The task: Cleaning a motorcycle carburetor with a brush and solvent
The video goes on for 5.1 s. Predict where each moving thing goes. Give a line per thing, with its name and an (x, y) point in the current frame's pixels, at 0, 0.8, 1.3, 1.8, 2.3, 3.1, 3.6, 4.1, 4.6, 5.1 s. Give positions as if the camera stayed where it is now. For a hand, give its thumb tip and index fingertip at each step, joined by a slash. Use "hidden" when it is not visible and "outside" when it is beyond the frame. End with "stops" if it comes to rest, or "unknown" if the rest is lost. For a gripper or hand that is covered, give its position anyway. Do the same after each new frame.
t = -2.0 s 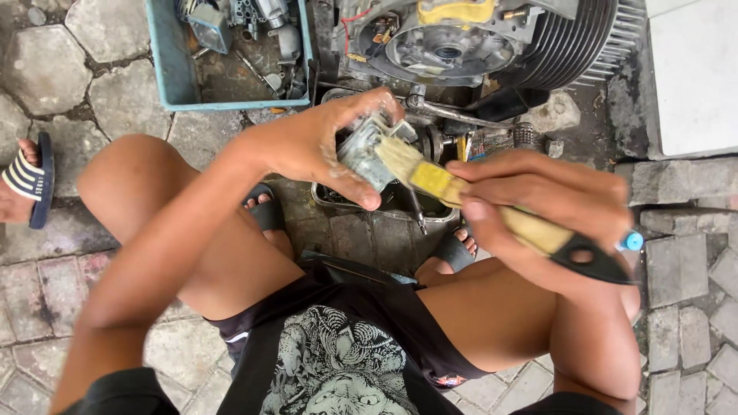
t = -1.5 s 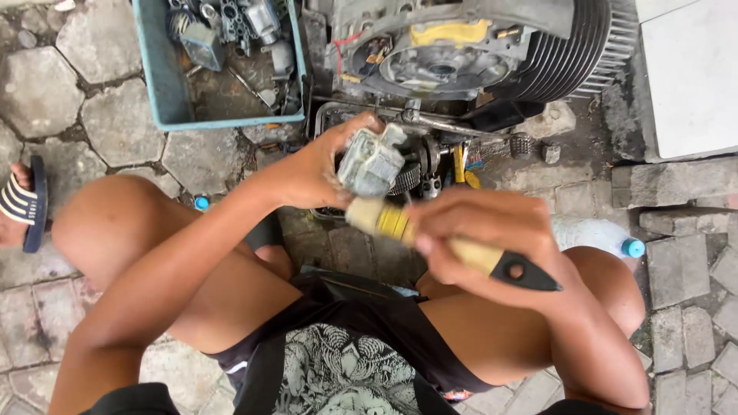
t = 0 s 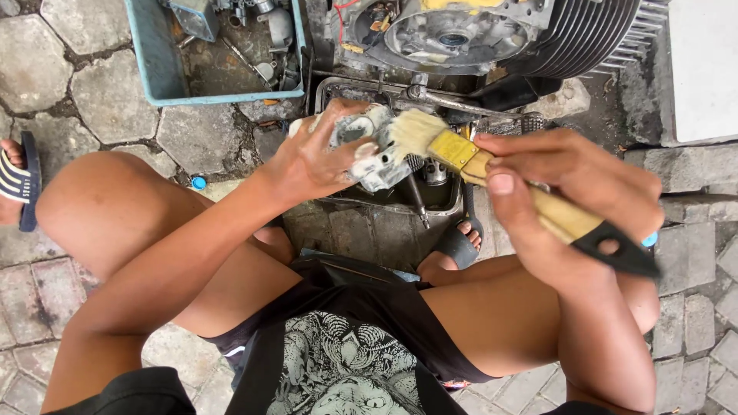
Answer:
soapy silver carburetor body: (369, 148) (377, 144) (376, 146) (364, 116) (358, 85) (346, 73) (352, 79) (361, 86) (359, 72) (357, 72)
wooden paintbrush with black-tipped handle: (519, 193) (534, 170) (538, 170) (534, 163) (489, 181) (423, 188) (432, 174) (414, 176) (397, 186) (392, 196)
left hand: (342, 162)/(368, 143) (404, 205)/(373, 88) (347, 112)/(414, 135) (331, 63)/(410, 138) (323, 27)/(396, 48) (309, 15)/(368, 31) (341, 35)/(368, 39) (347, 49)/(368, 52) (338, 32)/(363, 41) (339, 39)/(370, 46)
right hand: (492, 174)/(495, 194) (507, 168)/(510, 144) (509, 156)/(506, 152) (517, 150)/(513, 146) (466, 168)/(467, 170) (394, 208)/(398, 185) (401, 193)/(408, 182) (394, 227)/(388, 199) (386, 203)/(380, 171) (391, 204)/(383, 184)

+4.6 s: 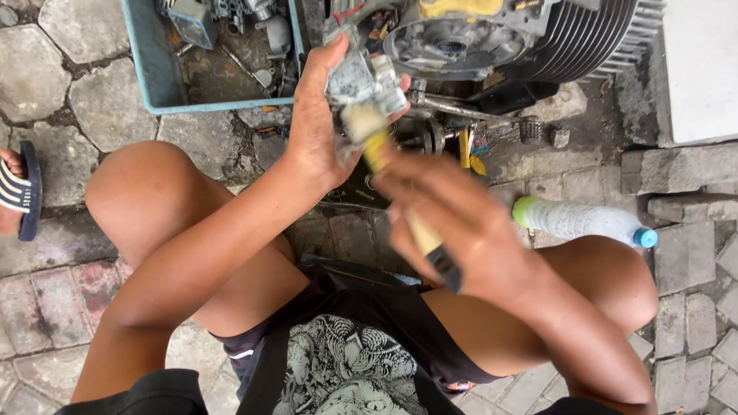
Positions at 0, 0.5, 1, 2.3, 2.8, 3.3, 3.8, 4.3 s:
soapy silver carburetor body: (362, 81) (361, 81) (366, 96) (382, 129) (371, 130) (378, 118) stops
wooden paintbrush with black-tipped handle: (401, 194) (397, 204) (430, 218) (445, 202) (430, 210) (429, 214) (441, 220) (442, 214)
left hand: (342, 42)/(366, 49) (344, 48)/(374, 55) (340, 53)/(376, 56) (381, 107)/(410, 91) (375, 117)/(399, 117) (374, 110)/(404, 81) (376, 115)/(401, 76) (372, 109)/(405, 83)
right hand: (390, 211)/(385, 179) (395, 212)/(388, 193) (421, 229)/(401, 212) (425, 218)/(406, 193) (417, 219)/(406, 200) (426, 221)/(418, 210) (436, 225)/(427, 216) (437, 220)/(428, 211)

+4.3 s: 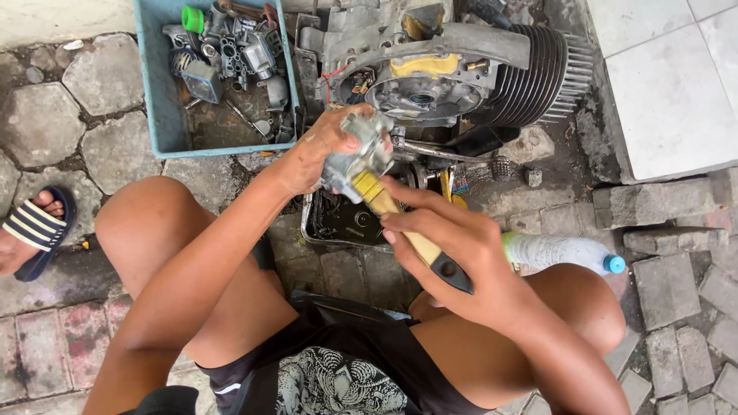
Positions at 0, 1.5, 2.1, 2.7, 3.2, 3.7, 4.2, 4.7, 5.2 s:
soapy silver carburetor body: (355, 153) (365, 175) (362, 166) (359, 148) (355, 162) (352, 185) (342, 169) (361, 175) (365, 179)
wooden paintbrush with black-tipped handle: (406, 226) (442, 222) (425, 251) (439, 211) (438, 211) (451, 193) (442, 211) (424, 241) (426, 234)
left hand: (350, 146)/(379, 125) (353, 133)/(394, 150) (375, 153)/(367, 127) (324, 153)/(364, 132) (307, 157)/(321, 90) (331, 110)/(395, 152) (321, 97)/(393, 168) (346, 116)/(385, 154) (329, 160)/(375, 152)
right hand: (403, 232)/(394, 223) (424, 235)/(429, 230) (414, 250)/(415, 244) (421, 231)/(416, 221) (428, 229)/(427, 215) (440, 189)/(439, 190) (439, 228)/(417, 220) (407, 246)/(398, 229) (408, 258)/(394, 233)

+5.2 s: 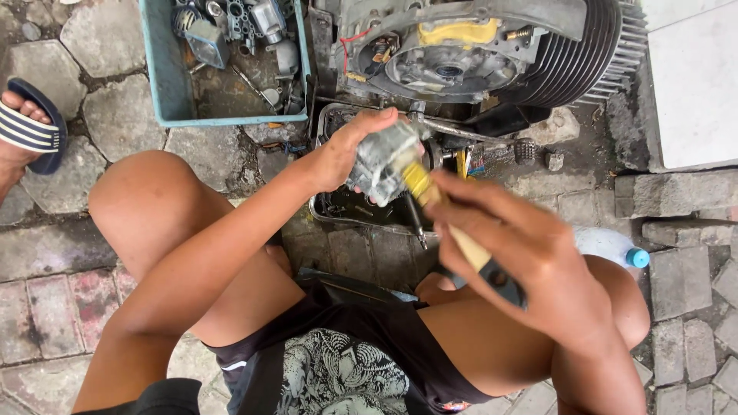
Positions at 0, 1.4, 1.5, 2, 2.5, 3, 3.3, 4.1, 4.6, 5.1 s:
soapy silver carburetor body: (385, 159) (364, 169) (361, 167) (359, 154) (360, 160) (367, 158) (371, 152) (355, 99) (344, 86) (334, 87)
wooden paintbrush with black-tipped handle: (455, 227) (488, 220) (500, 221) (475, 229) (459, 238) (482, 236) (497, 230) (419, 210) (425, 193) (420, 209)
left hand: (348, 137)/(398, 129) (357, 99)/(395, 141) (350, 93)/(393, 142) (341, 91)/(413, 129) (344, 90)/(404, 140) (343, 97)/(395, 134) (346, 84)/(411, 145) (326, 52)/(374, 63) (307, 36)/(368, 45) (291, 30)/(380, 54)
right hand: (433, 251)/(421, 224) (459, 219)/(448, 214) (470, 223)/(462, 220) (444, 229)/(441, 218) (440, 241)/(429, 232) (452, 229)/(447, 227) (455, 235)/(456, 231) (406, 218)/(407, 205) (405, 213)/(417, 201) (406, 213)/(402, 196)

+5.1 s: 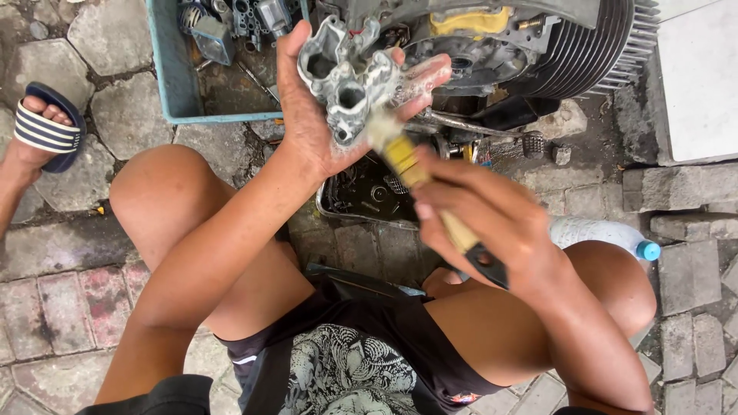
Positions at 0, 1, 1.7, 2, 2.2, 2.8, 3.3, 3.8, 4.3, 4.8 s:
soapy silver carburetor body: (348, 81) (347, 77) (345, 78) (344, 77) (345, 74) (345, 77) (347, 79) (341, 77) (366, 73) (360, 77)
wooden paintbrush with black-tipped handle: (436, 201) (430, 209) (465, 161) (464, 142) (440, 190) (401, 200) (419, 200) (403, 185) (398, 204) (392, 212)
left hand: (306, 24)/(394, 47) (304, 27)/(396, 45) (301, 27)/(393, 34) (300, 25)/(396, 20) (303, 28)/(398, 35) (307, 38)/(399, 49) (312, 40)/(369, 37) (308, 45)/(346, 49) (354, 54)/(339, 31) (349, 46)/(355, 49)
right hand: (421, 205)/(418, 188) (423, 216)/(412, 198) (442, 172)/(442, 172) (433, 173)/(432, 165) (417, 199)/(410, 180) (407, 223)/(385, 193) (403, 212)/(399, 192) (393, 210)/(385, 194) (389, 215)/(385, 198) (392, 215)/(390, 208)

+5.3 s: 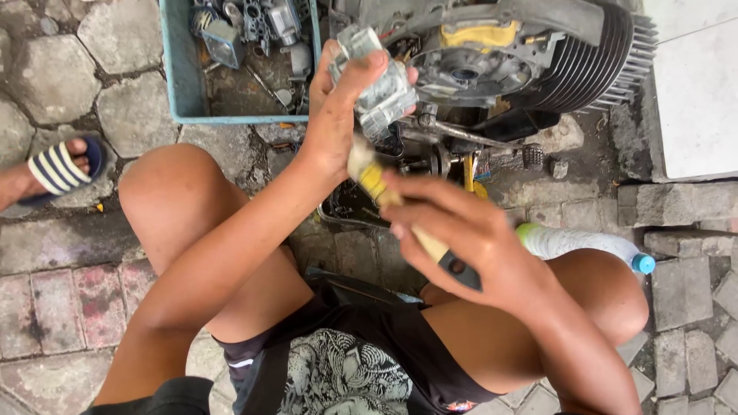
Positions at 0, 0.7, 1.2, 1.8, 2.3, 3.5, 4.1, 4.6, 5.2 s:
soapy silver carburetor body: (374, 83) (384, 77) (385, 81) (388, 92) (409, 98) (389, 145) (317, 81) (190, 24) (241, 72)
wooden paintbrush with black-tipped handle: (412, 219) (405, 193) (394, 198) (444, 193) (421, 203) (542, 182) (476, 181) (323, 143) (308, 122)
left hand: (378, 59)/(370, 44) (357, 47)/(365, 46) (367, 52)/(362, 40) (327, 80)/(361, 65) (344, 117)/(351, 90) (377, 149)/(423, 71) (312, 48)/(338, 52) (226, 12)/(234, 27) (262, 93)/(238, 61)
right hand: (406, 216)/(408, 209) (398, 199)/(402, 188) (390, 203)/(383, 184) (427, 199)/(417, 182) (408, 206)/(401, 191) (525, 167)/(510, 161) (466, 152)/(458, 182) (290, 118)/(291, 135) (297, 93)/(289, 99)

